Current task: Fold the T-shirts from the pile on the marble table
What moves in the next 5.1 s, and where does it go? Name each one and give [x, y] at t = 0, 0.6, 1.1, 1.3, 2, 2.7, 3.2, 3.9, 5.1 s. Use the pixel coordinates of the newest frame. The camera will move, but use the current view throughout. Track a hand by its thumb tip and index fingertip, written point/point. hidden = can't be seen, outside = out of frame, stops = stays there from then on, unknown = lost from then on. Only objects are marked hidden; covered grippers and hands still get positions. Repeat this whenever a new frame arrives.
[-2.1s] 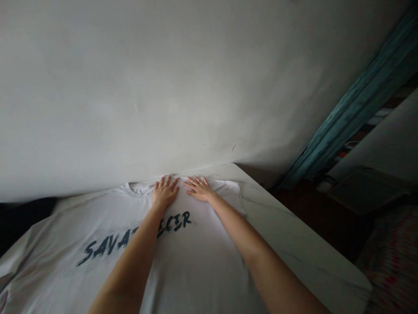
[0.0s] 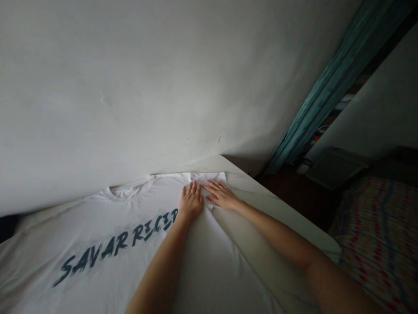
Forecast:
white T-shirt with dark lettering: [124, 275] [124, 275] [124, 275] [124, 275] outside outside [121, 309] [124, 306] [136, 295]
left hand: [201, 196]/[200, 184] [202, 196]/[201, 184] [147, 207]/[153, 192] [57, 246]/[62, 232] outside outside outside outside outside/[19, 245]
right hand: [207, 194]/[203, 184] [214, 198]/[210, 187] [154, 202]/[150, 191] [98, 229]/[101, 217] outside/[9, 272] [12, 269]/[14, 274] [10, 270]/[11, 275] [1, 269]/[9, 271] [16, 269]/[20, 247]

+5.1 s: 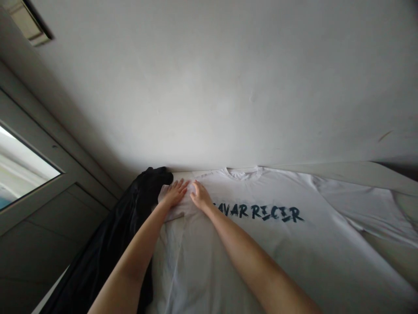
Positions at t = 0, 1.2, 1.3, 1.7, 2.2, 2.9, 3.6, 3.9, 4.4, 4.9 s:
left hand: [184, 189]/[188, 183] [181, 219]/[182, 210] [178, 218]/[182, 209] [184, 214]/[183, 207] [206, 269]/[202, 240] outside outside [229, 286]/[221, 248] [225, 237]/[217, 214] [234, 194]/[228, 182]
right hand: [190, 194]/[189, 184] [189, 206]/[190, 195] [186, 228]/[190, 209] outside [311, 284]/[302, 251] outside outside [290, 297]/[275, 259] [256, 236]/[248, 216] [245, 192]/[243, 182]

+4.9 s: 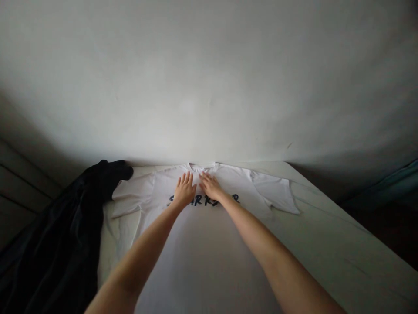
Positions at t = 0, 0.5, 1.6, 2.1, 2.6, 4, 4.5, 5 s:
left hand: [192, 187]/[189, 177] [174, 179]/[168, 172] outside/[129, 286] [151, 255]/[152, 226] [160, 187]/[158, 178] [125, 209]/[114, 205] [126, 204]/[122, 206] [139, 196]/[139, 196]
right hand: [202, 185]/[202, 177] [227, 175]/[231, 169] [298, 307]/[306, 273] [216, 232]/[213, 213] [170, 180]/[167, 173] [122, 183]/[117, 184] [140, 173]/[133, 174] [156, 168]/[150, 168]

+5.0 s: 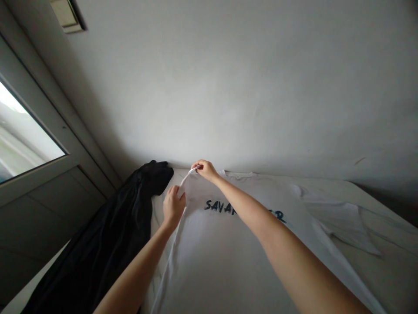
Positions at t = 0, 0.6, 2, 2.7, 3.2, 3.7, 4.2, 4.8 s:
white T-shirt with dark lettering: [243, 251] [252, 252] [254, 258] [253, 260] [251, 258] [248, 253] [247, 248] [248, 248]
left hand: [183, 194]/[183, 194] [229, 204]/[235, 201] [199, 249]/[201, 242] [193, 250]/[197, 241] [226, 254]/[230, 243] [220, 201]/[222, 200] [212, 176]/[213, 174] [214, 175]/[213, 174]
right hand: [196, 170]/[192, 169] [244, 185]/[239, 184] [231, 193]/[229, 188] [233, 187]/[227, 179] [242, 187]/[235, 179] [243, 187]/[240, 180] [244, 191]/[238, 182] [250, 196]/[244, 184]

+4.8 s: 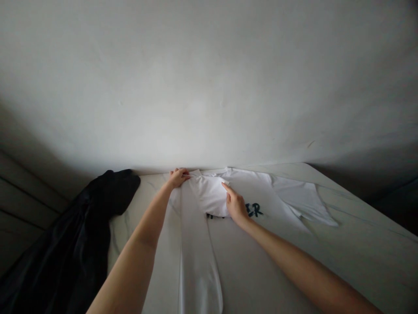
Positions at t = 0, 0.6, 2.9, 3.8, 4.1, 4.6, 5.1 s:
white T-shirt with dark lettering: [232, 247] [231, 248] hidden [228, 240] [226, 241] stops
left hand: [189, 177]/[188, 175] [198, 188]/[196, 179] [199, 189]/[192, 178] [200, 189]/[191, 178] [198, 189]/[192, 179] [183, 185]/[186, 177] [182, 185]/[185, 176]
right hand: [227, 194]/[220, 182] [223, 180]/[231, 179] unknown

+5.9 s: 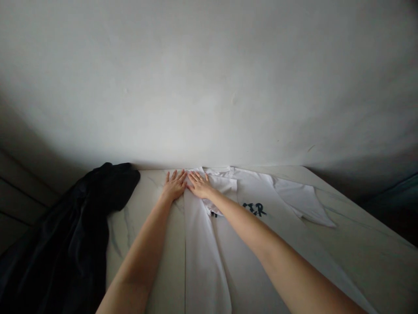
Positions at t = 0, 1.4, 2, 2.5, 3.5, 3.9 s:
left hand: [185, 183]/[188, 173] [205, 185]/[202, 174] [200, 184]/[201, 174] [210, 186]/[207, 176] [209, 186]/[207, 176] [202, 185]/[203, 174]
right hand: [187, 185]/[188, 175] [219, 176]/[219, 172] [208, 189]/[208, 180] [238, 202]/[241, 204] [233, 215]/[231, 218] [196, 181]/[196, 172]

